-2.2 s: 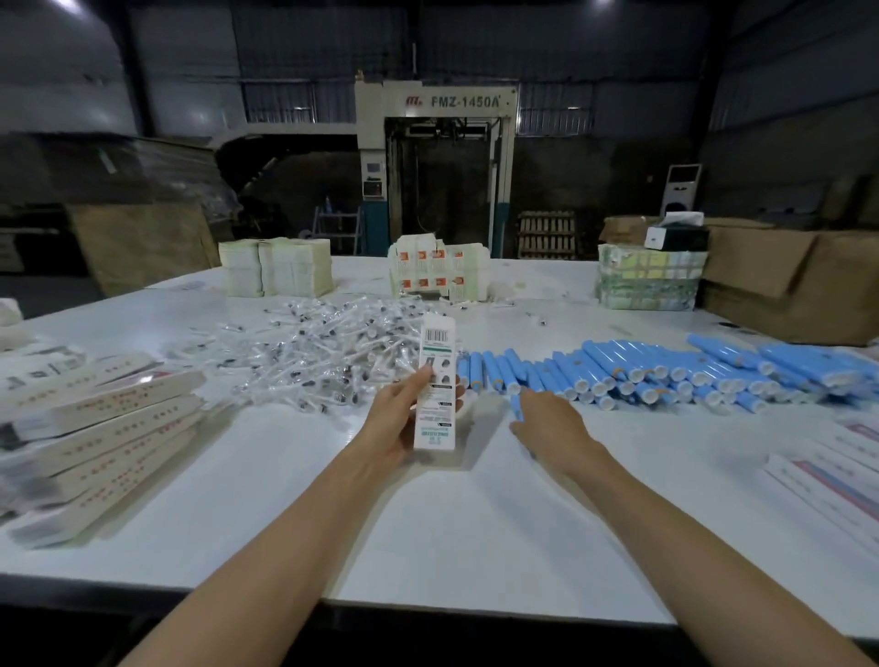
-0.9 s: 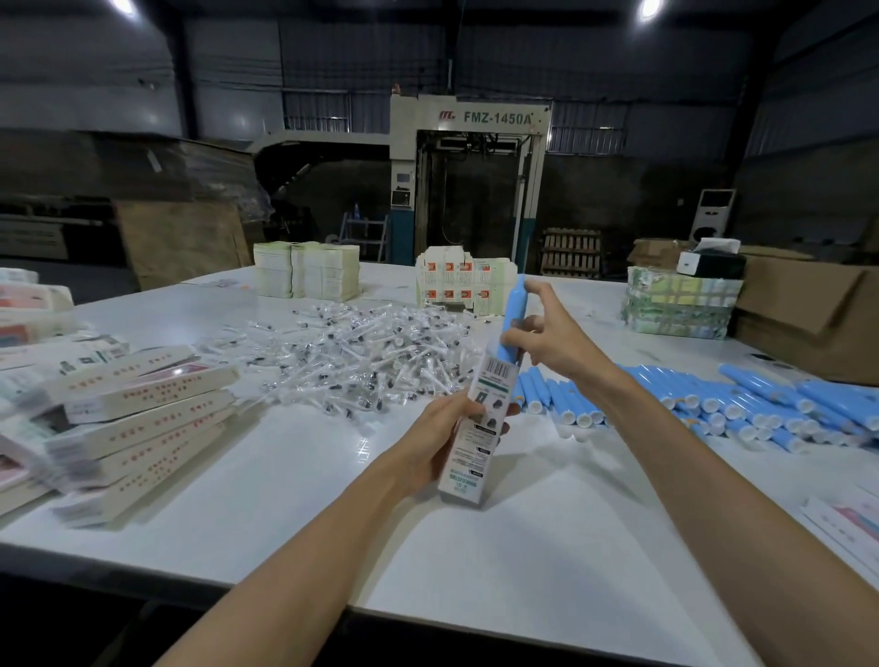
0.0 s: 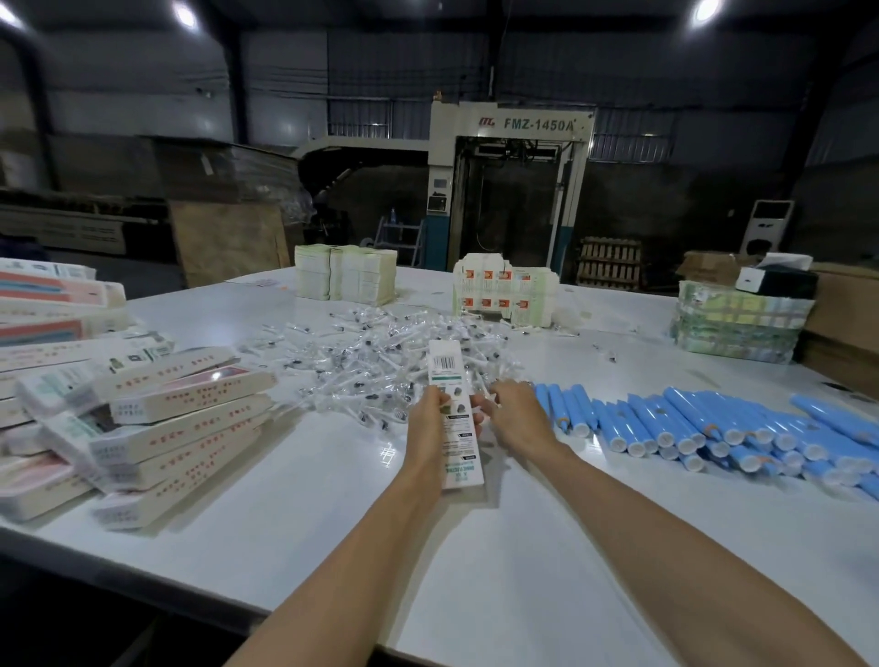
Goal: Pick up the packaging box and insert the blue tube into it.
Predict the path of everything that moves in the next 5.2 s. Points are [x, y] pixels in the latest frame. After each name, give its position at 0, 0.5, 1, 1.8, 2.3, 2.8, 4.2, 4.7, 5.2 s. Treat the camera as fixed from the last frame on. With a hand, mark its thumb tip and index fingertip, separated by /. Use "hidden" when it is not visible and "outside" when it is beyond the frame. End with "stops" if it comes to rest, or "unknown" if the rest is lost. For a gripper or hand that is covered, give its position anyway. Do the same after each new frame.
white printed packaging box: [455, 417] [483, 422] [523, 454] [519, 448] [519, 441] [536, 458] [536, 485] [535, 498] [534, 507]
clear-wrapped applicator: [483, 389] [513, 405] [597, 362] [539, 345] hidden hidden hidden hidden hidden
left hand: [445, 397]/[466, 393] [473, 409]/[485, 399] [525, 443]/[539, 427] [519, 439]/[536, 422] [521, 433]/[536, 409] [538, 436]/[523, 362] [552, 442]/[533, 392] [556, 456]/[542, 396] [559, 463]/[552, 406]
right hand: [489, 398]/[491, 400] [520, 400]/[517, 405] [587, 372]/[611, 338] [530, 349]/[542, 320] [549, 383]/[560, 358] [561, 401]/[555, 375] [571, 391]/[557, 397] [560, 407]/[550, 411] [562, 421]/[553, 417]

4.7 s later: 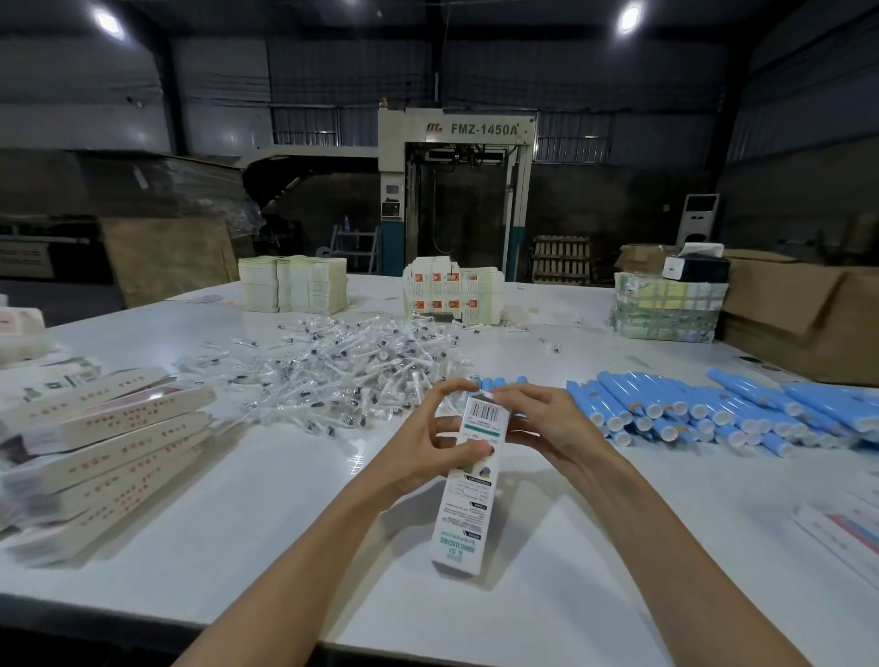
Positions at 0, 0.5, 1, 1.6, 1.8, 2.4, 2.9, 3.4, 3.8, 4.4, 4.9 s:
white printed packaging box: [471, 484] [470, 493] [465, 470] [472, 471] [474, 478] [473, 485] [468, 483] [447, 494] [447, 489] [484, 459] [712, 412]
left hand: [487, 443]/[473, 388] [490, 449]/[483, 396] [482, 429]/[470, 376] [484, 427]/[467, 380] [486, 435]/[475, 385] [487, 437]/[474, 391] [484, 420]/[476, 397] [469, 411]/[467, 409] [466, 410]/[468, 408] [452, 387]/[447, 391] [483, 438]/[495, 423]
right hand: [491, 397]/[483, 402] [492, 410]/[485, 407] [490, 391]/[478, 382] [492, 384]/[481, 384] [492, 394]/[483, 394] [493, 398]/[485, 403] [486, 398]/[482, 401] [473, 409]/[470, 413] [473, 406]/[470, 413] [479, 403]/[447, 423] [670, 379]/[667, 374]

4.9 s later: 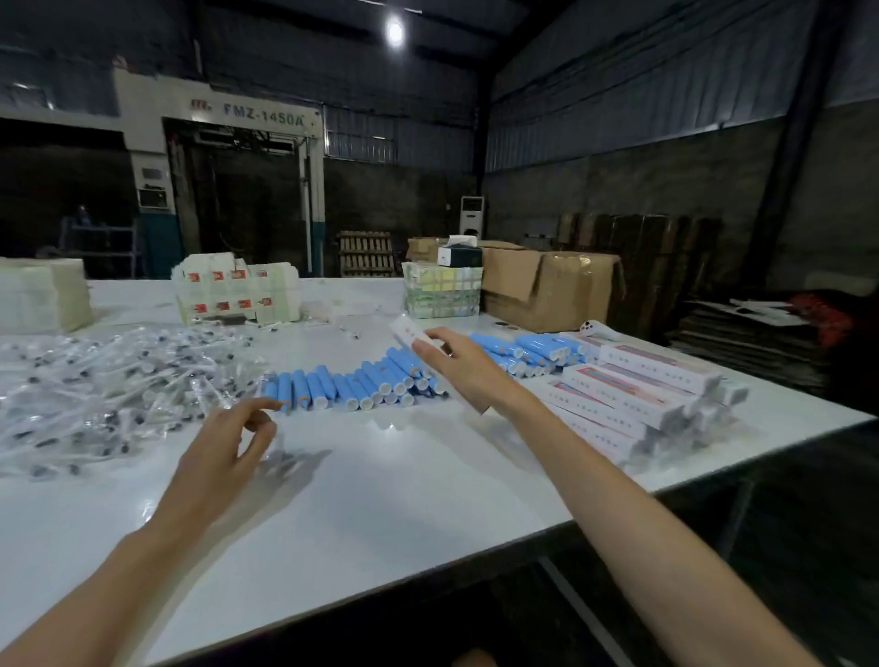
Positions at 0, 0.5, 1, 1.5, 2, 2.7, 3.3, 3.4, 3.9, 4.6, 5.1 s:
white printed packaging box: [437, 358] [622, 364] [632, 371] hidden hidden hidden hidden hidden hidden hidden hidden
white printed packaging box: outside outside outside outside outside [52, 371] [196, 394] [189, 392] [177, 390] [213, 414] [208, 414]
blue tube: hidden hidden hidden hidden hidden hidden hidden hidden [371, 367] [284, 305] [273, 343]
left hand: [269, 427]/[280, 409] [258, 447]/[284, 438] [272, 444]/[282, 443] [245, 432]/[240, 441] outside [14, 343]/[40, 361] [222, 393]/[236, 392] [222, 393]/[238, 393] [235, 390]/[244, 388] [272, 408]/[276, 402] [267, 406]/[272, 398]
right hand: [416, 340]/[419, 338] [594, 360]/[609, 343] [501, 343]/[503, 345] [285, 408]/[285, 427] [285, 411]/[279, 424] [286, 407]/[282, 424] [370, 369]/[373, 364] [369, 369]/[373, 365] [378, 383]/[376, 378] [279, 313]/[316, 247] [271, 353]/[260, 326]

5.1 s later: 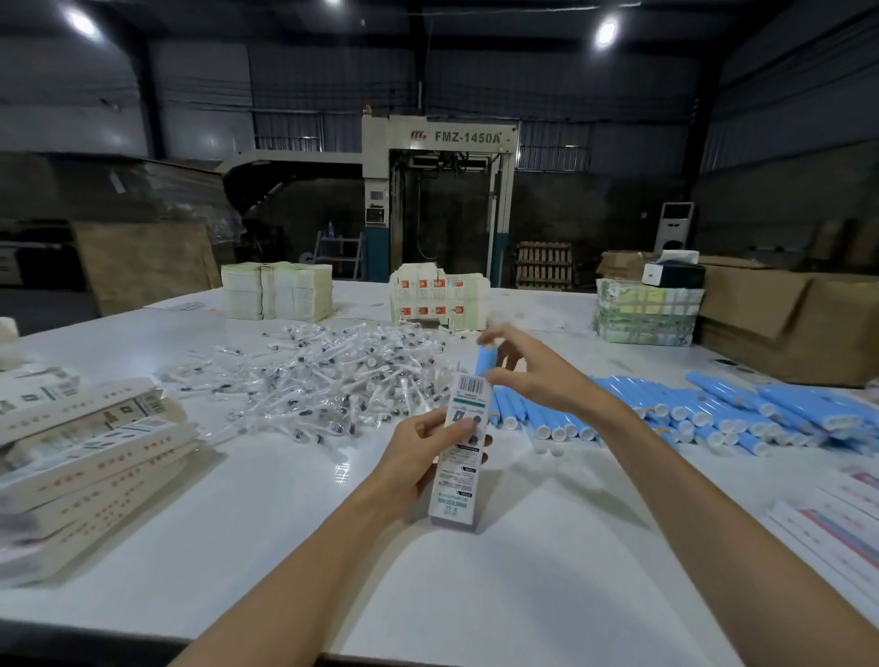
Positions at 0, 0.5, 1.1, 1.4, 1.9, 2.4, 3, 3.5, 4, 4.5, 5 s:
white printed packaging box: [461, 446] [402, 408] [444, 430] [455, 445] [454, 445] [451, 446] [465, 437] [466, 454] [471, 466] [476, 477] [471, 484]
clear-wrapped applicator: hidden [472, 457] [512, 415] [502, 326] [476, 351] hidden hidden hidden hidden hidden hidden
left hand: [476, 424]/[478, 414] [407, 392]/[408, 386] [457, 416]/[453, 403] [467, 423]/[467, 409] [469, 423]/[468, 408] [464, 420]/[465, 411] [471, 415]/[445, 362] [473, 422]/[456, 375] [482, 434]/[470, 388] [488, 443]/[464, 391] [491, 452]/[470, 396]
right hand: [484, 370]/[477, 342] [470, 428]/[477, 441] [510, 401]/[510, 390] [508, 309]/[505, 301] [485, 344]/[470, 321] [452, 383]/[451, 351] [483, 397]/[477, 365] [482, 404]/[473, 385] [503, 383]/[497, 377] [502, 383]/[483, 385] [489, 399]/[484, 407]

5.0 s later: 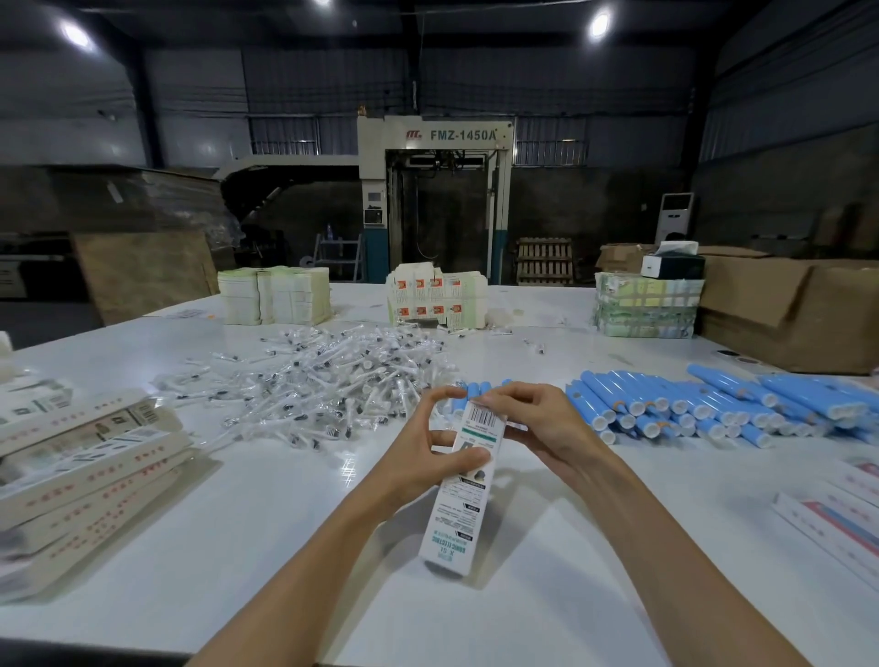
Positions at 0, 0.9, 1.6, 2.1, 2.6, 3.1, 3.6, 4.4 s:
white printed packaging box: [463, 487] [466, 496] [459, 494] [458, 493] [459, 488] [463, 452] [550, 451] outside
left hand: [486, 453]/[463, 396] [488, 459]/[472, 397] [478, 455]/[467, 404] [477, 456]/[467, 406] [478, 447]/[461, 404] [458, 424]/[424, 396] [475, 435]/[465, 396] [459, 459]/[486, 450]
right hand: [483, 398]/[478, 406] [484, 414]/[477, 414] [483, 413]/[471, 417] [480, 409]/[471, 413] [475, 413]/[467, 409] [473, 411]/[454, 428] [551, 409]/[538, 441] outside

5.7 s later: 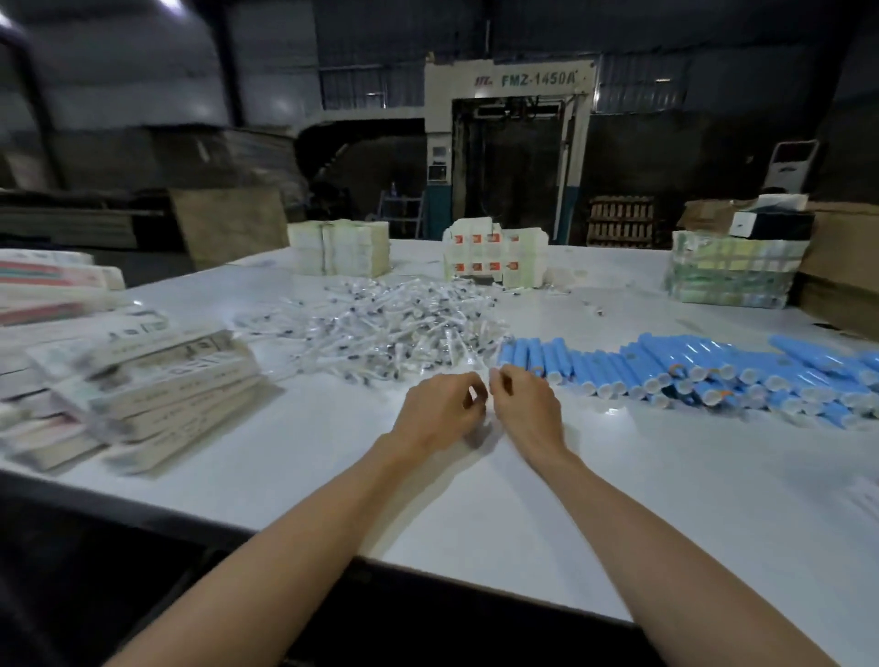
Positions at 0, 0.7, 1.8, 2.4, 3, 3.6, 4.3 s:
white printed packaging box: [172, 378] [188, 383] [477, 405] [449, 378] [449, 378] [460, 389] [424, 374]
blue tube: hidden hidden hidden [556, 351] [562, 387] [520, 272] hidden
left hand: [477, 399]/[482, 399] [258, 377]/[209, 352] [490, 381]/[500, 393] [463, 359]/[467, 359] [468, 358]/[468, 351] [488, 369]/[493, 354] [452, 349]/[456, 344]
right hand: [498, 372]/[500, 395] [498, 377]/[499, 403] [517, 354]/[506, 358] [551, 369]/[554, 373] [570, 399]/[576, 384] [522, 259]/[561, 227] [490, 322]/[492, 311]

